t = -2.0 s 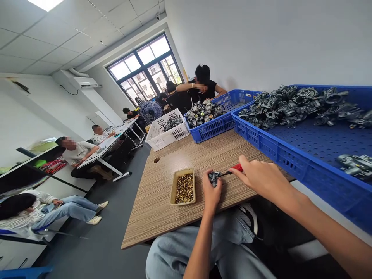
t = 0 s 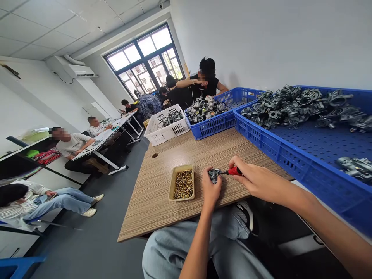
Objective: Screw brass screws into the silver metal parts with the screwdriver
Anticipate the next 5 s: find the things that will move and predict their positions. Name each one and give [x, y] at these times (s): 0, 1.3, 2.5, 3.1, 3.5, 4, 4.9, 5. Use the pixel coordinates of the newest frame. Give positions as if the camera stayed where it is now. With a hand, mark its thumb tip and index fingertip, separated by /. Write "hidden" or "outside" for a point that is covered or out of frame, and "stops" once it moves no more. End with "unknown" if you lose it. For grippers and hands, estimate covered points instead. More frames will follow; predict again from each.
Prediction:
right hand: [236, 174]/[233, 173] [235, 165]/[241, 164] [240, 171]/[236, 166] [245, 171]/[239, 167] [241, 174]/[237, 172] [238, 167]/[242, 167] [240, 172]/[235, 169] [241, 172]/[236, 169]

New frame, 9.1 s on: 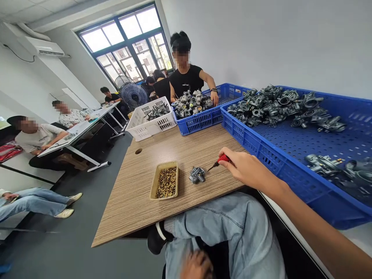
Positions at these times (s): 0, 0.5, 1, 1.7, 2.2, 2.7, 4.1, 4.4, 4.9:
right hand: [221, 161]/[221, 161] [219, 163]/[217, 162] [216, 166]/[216, 165] [216, 167]/[216, 167] [217, 165]/[220, 166] [218, 166]/[225, 167] [223, 165]/[223, 164] [222, 168]/[219, 168] [220, 168]/[216, 169]

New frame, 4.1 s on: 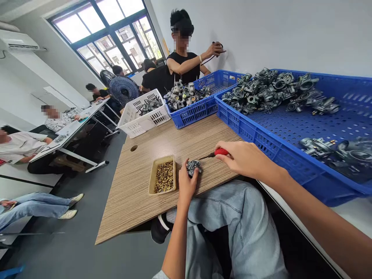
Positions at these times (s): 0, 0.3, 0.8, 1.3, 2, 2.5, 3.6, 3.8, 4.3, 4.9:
red-handled screwdriver: [215, 153] [212, 157] [210, 158] [209, 158] [208, 159] [207, 159] [208, 160] [208, 160] [215, 152] [213, 158]
left hand: [196, 168]/[189, 158] [194, 167]/[189, 158] [193, 166]/[186, 158] [192, 166]/[186, 159] [190, 166]/[183, 160] [190, 166]/[185, 161] [192, 166]/[185, 160] [192, 167]/[185, 160] [192, 167]/[192, 166] [199, 171]/[188, 165]
right hand: [218, 155]/[219, 155] [217, 159]/[215, 159] [216, 158]/[212, 160] [216, 158]/[211, 158] [213, 160]/[210, 162] [213, 160]/[211, 162] [214, 161]/[211, 162] [212, 162]/[213, 161] [218, 154]/[219, 153] [217, 160]/[216, 160]

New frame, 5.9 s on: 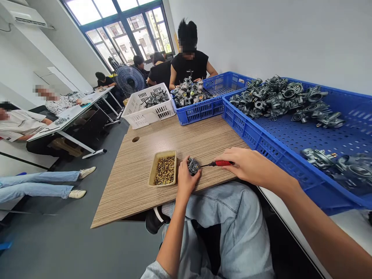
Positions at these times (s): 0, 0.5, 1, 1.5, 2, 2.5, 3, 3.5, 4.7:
right hand: [224, 164]/[216, 165] [222, 165]/[216, 166] [222, 165]/[216, 166] [221, 163]/[216, 164] [217, 159]/[228, 165] [217, 156]/[224, 163] [217, 157]/[222, 161] [217, 157]/[221, 160] [218, 155]/[221, 157]

